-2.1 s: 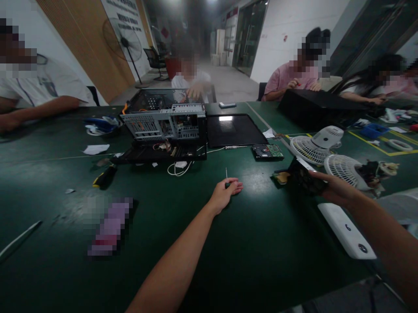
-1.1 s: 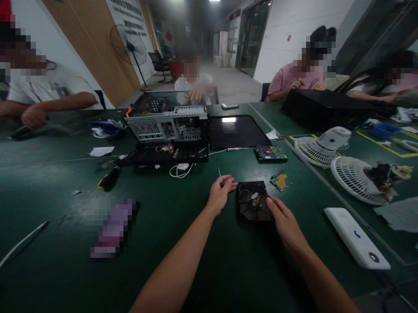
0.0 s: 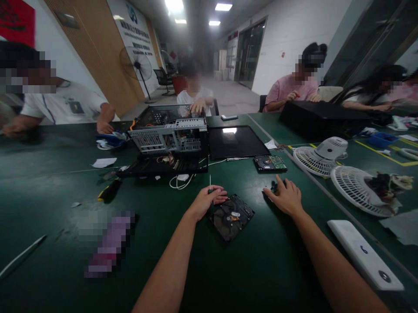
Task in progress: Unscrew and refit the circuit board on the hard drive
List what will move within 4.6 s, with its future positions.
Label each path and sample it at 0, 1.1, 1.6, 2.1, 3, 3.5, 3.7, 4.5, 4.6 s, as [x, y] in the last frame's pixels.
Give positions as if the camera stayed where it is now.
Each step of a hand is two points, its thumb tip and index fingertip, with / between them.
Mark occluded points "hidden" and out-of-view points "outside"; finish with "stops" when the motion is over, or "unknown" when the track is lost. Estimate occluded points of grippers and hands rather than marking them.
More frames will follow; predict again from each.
black hard drive: [231, 217] [231, 217] [231, 217] [231, 217] [232, 215] [233, 209] stops
green circuit board: [275, 186] [289, 187] [272, 185] [283, 189] [259, 202] [271, 199] [271, 198] [244, 207] [243, 207]
small green-handled screwdriver: [210, 188] [209, 190] [208, 189] [208, 191] [202, 200] [204, 190] [203, 188] [206, 190] [206, 190]
left hand: [222, 188]/[222, 188] [220, 188]/[221, 187] [220, 188]/[221, 187] [219, 187]/[221, 187] [211, 210]/[208, 214] [216, 191]/[217, 193] [216, 188]/[216, 186] [216, 193]/[219, 193] [216, 194]/[219, 193]
right hand: [265, 188]/[276, 176] [289, 177]/[286, 174] [276, 180]/[272, 176] [290, 182]/[280, 178] [262, 195]/[252, 196] [277, 185]/[261, 188] [278, 183]/[261, 186] [246, 209]/[245, 190] [244, 210]/[244, 191]

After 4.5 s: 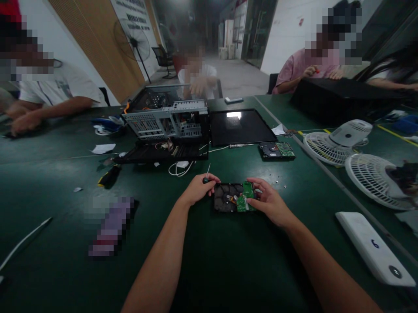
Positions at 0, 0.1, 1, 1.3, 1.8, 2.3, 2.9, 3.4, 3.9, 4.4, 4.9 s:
right hand: [248, 200]/[248, 179] [246, 201]/[246, 180] [246, 201]/[246, 182] [244, 199]/[245, 184] [243, 200]/[246, 181] [244, 193]/[242, 185] [291, 185]/[288, 184] [286, 185]/[285, 186] stops

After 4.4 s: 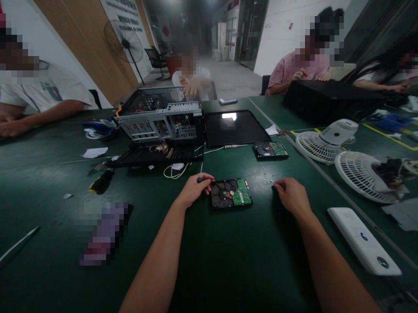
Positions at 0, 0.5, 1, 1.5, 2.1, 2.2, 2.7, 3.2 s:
right hand: [277, 182]/[275, 184] [278, 182]/[277, 183] [278, 182]/[277, 182] [277, 182]/[275, 183] [278, 180]/[276, 177] [276, 179]/[274, 174] [261, 180]/[263, 172] [263, 181]/[265, 175]

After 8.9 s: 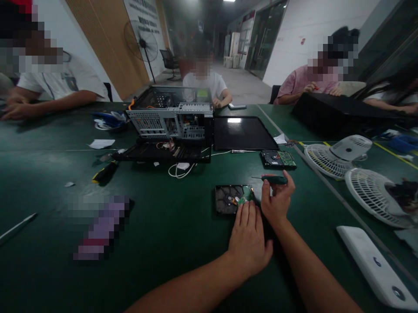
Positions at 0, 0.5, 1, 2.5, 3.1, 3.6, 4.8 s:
small green-handled screwdriver: [272, 179] [271, 181] [271, 181] [270, 180] [271, 179] [265, 174] [259, 174]
right hand: [263, 183]/[282, 170] [262, 184]/[280, 170] [263, 184]/[282, 170] [261, 183]/[285, 170] [263, 182]/[286, 171] [263, 172]/[277, 163] [258, 175]/[256, 167]

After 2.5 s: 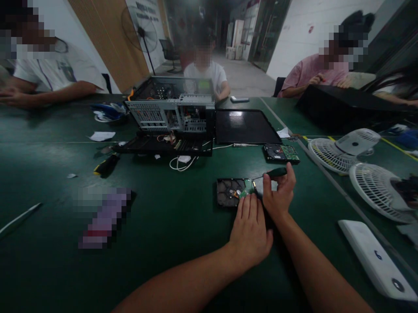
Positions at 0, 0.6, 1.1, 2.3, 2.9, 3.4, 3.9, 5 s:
small green-handled screwdriver: [273, 174] [274, 173] [268, 167] [262, 168] [261, 167] [258, 166] [257, 167] [257, 170]
right hand: [264, 177]/[288, 164] [265, 175]/[289, 165] [266, 165]/[280, 157] [261, 168]/[259, 161] [259, 169]/[257, 160] [254, 164]/[247, 155] [259, 154]/[253, 157] [259, 159]/[254, 163]

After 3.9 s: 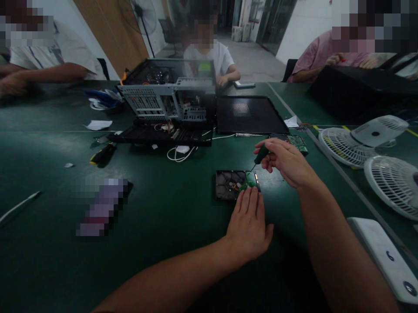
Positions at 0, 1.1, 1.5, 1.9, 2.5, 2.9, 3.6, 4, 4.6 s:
right hand: [263, 143]/[256, 147] [263, 149]/[257, 153] [264, 147]/[255, 156] [261, 152]/[257, 156] [263, 148]/[262, 148] [262, 152]/[262, 155] [262, 148]/[257, 147] [265, 150]/[262, 150] [263, 147]/[256, 149]

